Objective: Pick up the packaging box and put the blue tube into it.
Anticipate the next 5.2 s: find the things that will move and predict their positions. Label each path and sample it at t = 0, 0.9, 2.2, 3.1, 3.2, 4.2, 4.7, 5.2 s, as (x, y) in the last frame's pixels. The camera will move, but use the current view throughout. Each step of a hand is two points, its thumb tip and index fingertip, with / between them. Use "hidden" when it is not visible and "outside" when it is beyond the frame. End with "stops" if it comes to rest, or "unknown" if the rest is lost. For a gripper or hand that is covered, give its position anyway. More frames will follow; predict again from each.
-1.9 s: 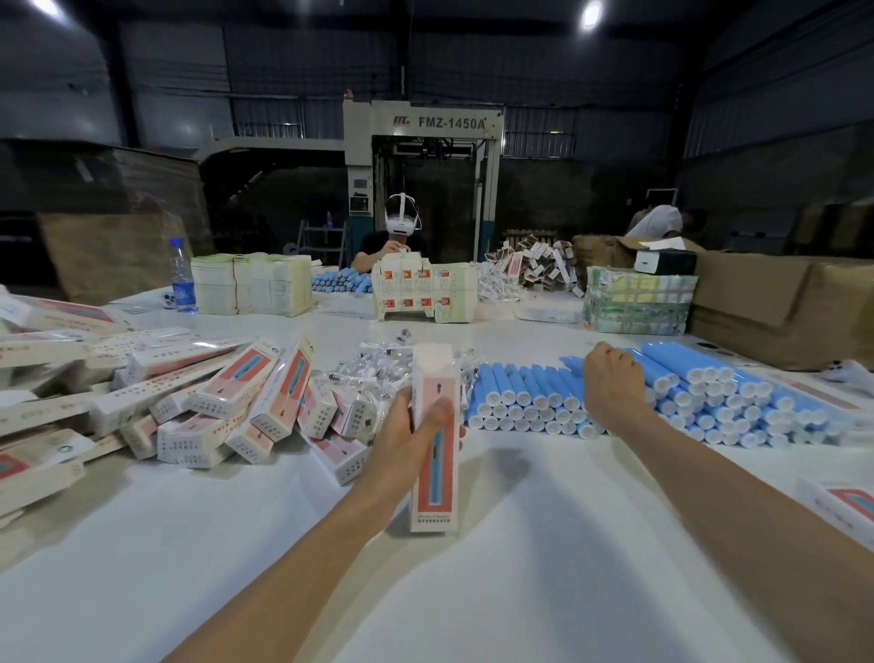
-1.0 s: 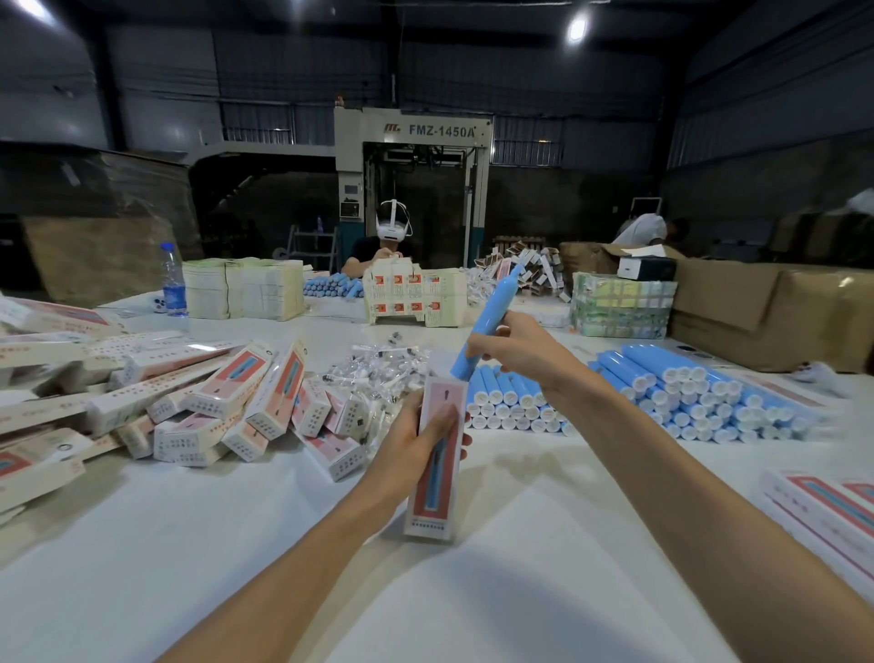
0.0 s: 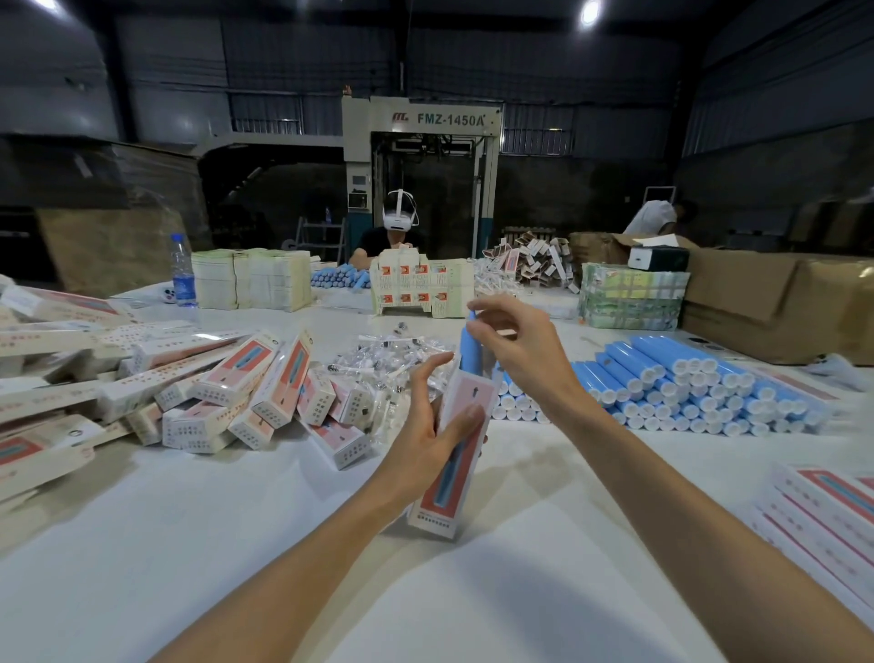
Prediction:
white and pink packaging box: (453, 455) (452, 445) (465, 460) (454, 462) (455, 463) (443, 486) (442, 491) (499, 460)
left hand: (478, 401)/(446, 355) (478, 401)/(446, 353) (477, 398)/(469, 370) (478, 400)/(457, 359) (478, 400)/(456, 355) (463, 388)/(456, 386) (462, 392)/(458, 397) (459, 371)/(450, 380)
right hand: (470, 316)/(468, 301) (498, 320)/(486, 308) (482, 399)/(476, 382) (484, 377)/(473, 369) (484, 379)/(472, 371) (473, 392)/(465, 389) (473, 396)/(465, 401) (485, 403)/(507, 369)

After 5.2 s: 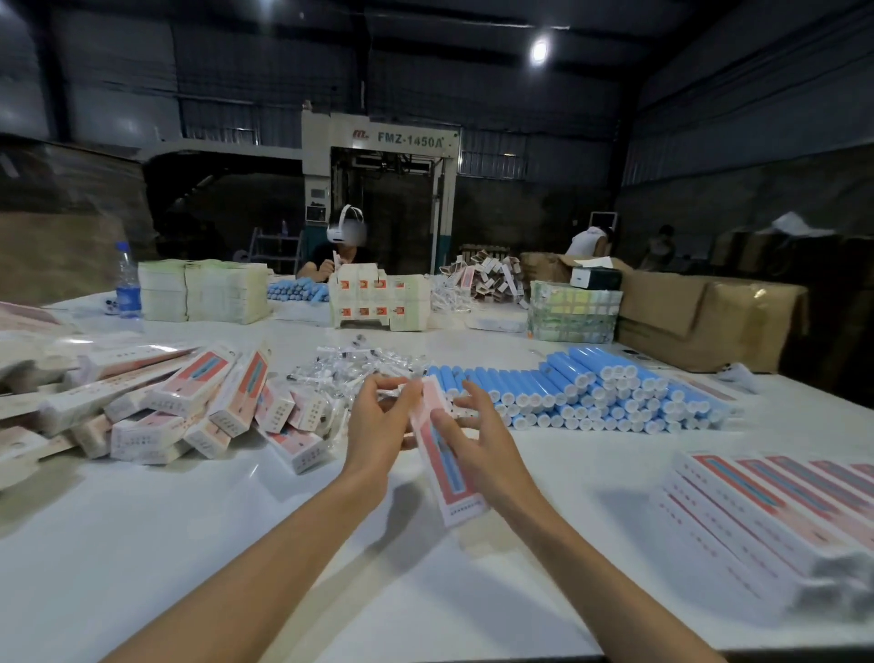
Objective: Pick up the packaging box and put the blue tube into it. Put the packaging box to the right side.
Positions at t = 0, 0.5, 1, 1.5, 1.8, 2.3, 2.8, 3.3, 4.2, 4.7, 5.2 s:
white and pink packaging box: (447, 451) (656, 413) outside outside outside hidden hidden hidden hidden hidden hidden
white and pink packaging box: (275, 406) (275, 406) (275, 406) (275, 406) (275, 406) (275, 406) (275, 406) (282, 404) (400, 396) (397, 417) (400, 413)
left hand: (413, 377)/(405, 385) (548, 437)/(536, 423) (614, 479)/(633, 481) (619, 491)/(640, 499) (585, 484)/(600, 488) (336, 471)/(342, 462) (152, 427)/(151, 401) (314, 390)/(306, 389) (415, 433)/(405, 391) (410, 406)/(402, 390) (413, 408)/(396, 382)
right hand: (436, 404)/(457, 374) (649, 434)/(652, 398) outside outside (782, 402)/(776, 398) (374, 438)/(360, 441) (366, 456)/(350, 458) (369, 451)/(353, 453) (400, 395)/(411, 386) (535, 362)/(537, 354) (558, 375)/(559, 358)

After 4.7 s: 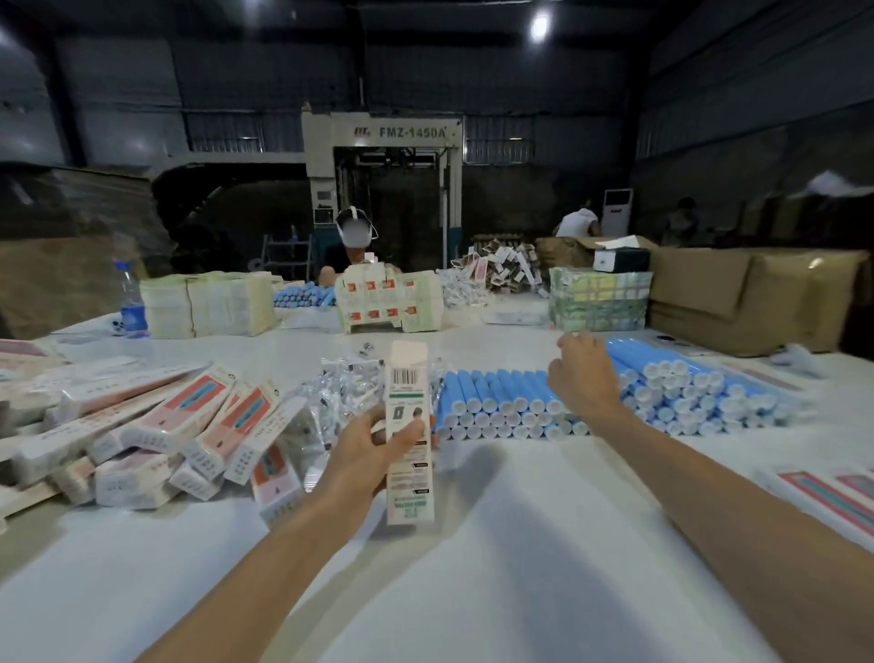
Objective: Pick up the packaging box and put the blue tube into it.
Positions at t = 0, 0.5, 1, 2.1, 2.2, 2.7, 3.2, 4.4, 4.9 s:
white and pink packaging box: (410, 440) (411, 436) (419, 451) (364, 443) (367, 442) (397, 444) (414, 455) (420, 465) (424, 464)
blue tube: hidden (595, 364) (513, 291) hidden hidden hidden hidden hidden hidden
small clear-wrapped brush head: hidden hidden hidden (416, 413) (417, 412) (462, 410) (417, 317) hidden hidden
left hand: (423, 430)/(413, 408) (425, 433)/(406, 400) (445, 448)/(417, 404) (373, 425)/(359, 406) (378, 424)/(362, 404) (409, 433)/(391, 407) (432, 440)/(416, 411) (440, 443)/(407, 377) (444, 449)/(413, 382)
right hand: (565, 363)/(566, 354) (592, 374)/(591, 355) (491, 293)/(510, 268) (404, 439)/(411, 427) (403, 439)/(410, 422) (482, 413)/(476, 409) (416, 326)/(421, 281) (432, 413)/(427, 386) (461, 351)/(448, 345)

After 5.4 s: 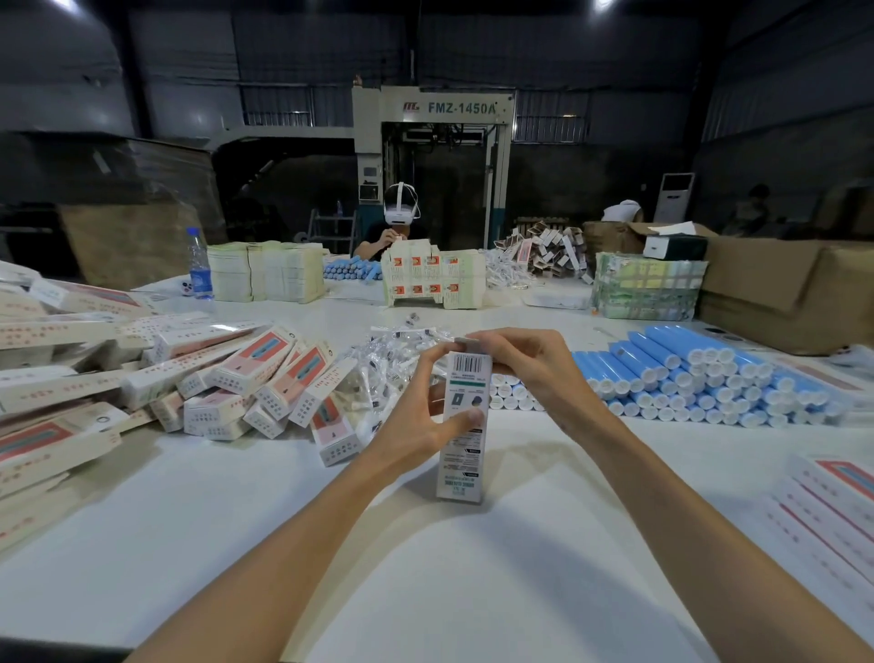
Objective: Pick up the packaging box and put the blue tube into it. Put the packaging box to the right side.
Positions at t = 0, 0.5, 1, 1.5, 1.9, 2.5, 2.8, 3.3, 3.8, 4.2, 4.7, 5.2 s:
white and pink packaging box: (464, 425) (466, 429) (465, 428) (472, 452) (466, 455) (467, 454) (489, 435) (664, 436) outside outside hidden hidden
left hand: (483, 409)/(457, 347) (492, 415)/(451, 339) (489, 415)/(458, 339) (479, 396)/(467, 360) (478, 393)/(472, 363) (477, 389)/(469, 368) (478, 379)/(463, 359) (570, 428)/(575, 398) (722, 499)/(754, 495) (737, 520)/(771, 528) (552, 501)/(574, 504) (267, 387)/(256, 380)
right hand: (482, 338)/(466, 340) (479, 351)/(474, 342) (476, 353)/(467, 345) (488, 372)/(490, 364) (484, 377)/(484, 375) (482, 375)/(480, 374) (488, 366)/(468, 371) (639, 403)/(639, 393) outside outside (614, 384)/(609, 399) (467, 437)/(460, 445)

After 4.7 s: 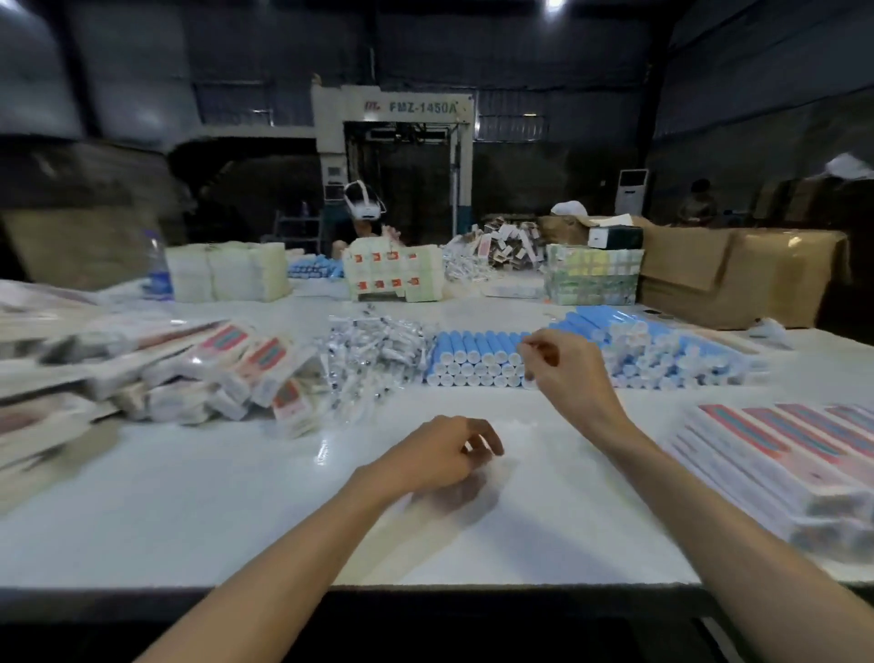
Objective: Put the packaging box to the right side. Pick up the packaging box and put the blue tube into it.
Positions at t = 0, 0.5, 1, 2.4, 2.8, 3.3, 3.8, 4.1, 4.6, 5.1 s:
white and pink packaging box: (259, 366) (259, 366) (271, 357) (396, 367) (405, 374) (407, 388) (367, 373) (337, 372) (354, 369) (403, 381)
blue tube: hidden hidden hidden (588, 318) (549, 270) (457, 288) hidden hidden hidden hidden
small clear-wrapped brush head: hidden hidden hidden hidden hidden hidden hidden hidden (398, 368) (462, 324)
left hand: (480, 452)/(499, 454) (224, 370)/(213, 366) (299, 358)/(277, 354) (402, 370)/(408, 351) (410, 371)/(408, 357) (420, 380)/(417, 365) (373, 362)/(368, 355) (340, 360)/(331, 355) (360, 361)/(353, 352) (410, 379)/(401, 362)
right hand: (526, 348)/(523, 362) (412, 407)/(406, 415) (413, 404)/(407, 412) (590, 328)/(592, 318) (554, 296)/(567, 270) (443, 286)/(463, 271) (413, 318)/(417, 315) (387, 389)/(376, 373) (405, 389)/(398, 393) (459, 336)/(460, 329)

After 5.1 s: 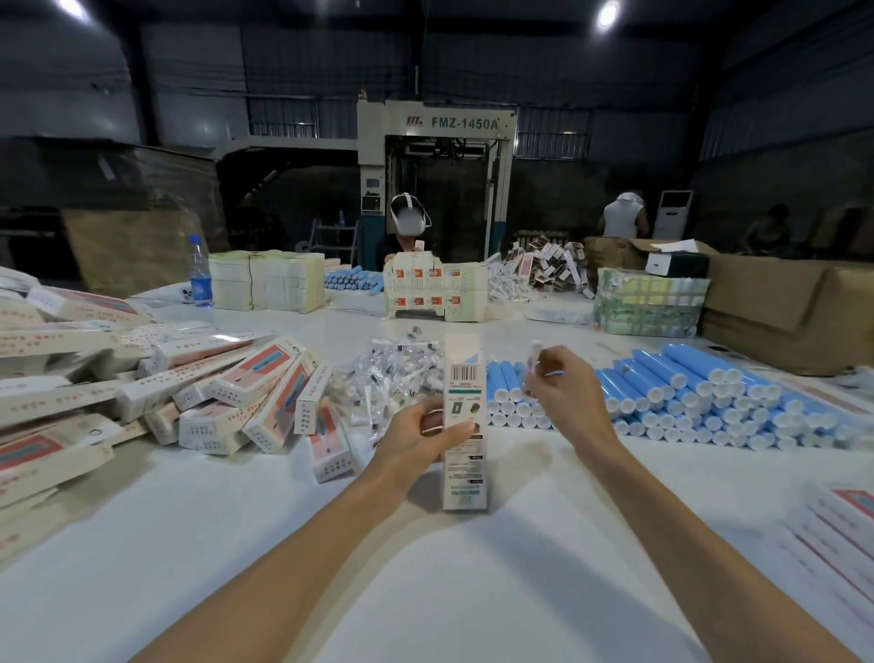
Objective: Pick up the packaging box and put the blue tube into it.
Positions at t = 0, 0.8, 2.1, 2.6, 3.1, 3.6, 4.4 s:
white and pink packaging box: (464, 428) (471, 431) (472, 440) stops
small clear-wrapped brush head: (533, 364) (471, 345) hidden hidden hidden hidden hidden
left hand: (473, 426)/(460, 403) (480, 431)/(471, 406) (483, 430)/(461, 363) (486, 432)/(463, 363) (479, 433)/(462, 364) (480, 436)/(466, 365) (490, 430)/(450, 357)
right hand: (528, 377)/(530, 369) (472, 339)/(461, 323) (491, 378)/(480, 354) (491, 343)/(473, 354) (484, 356)/(474, 337) (489, 367)/(483, 351) (488, 371)/(496, 365)

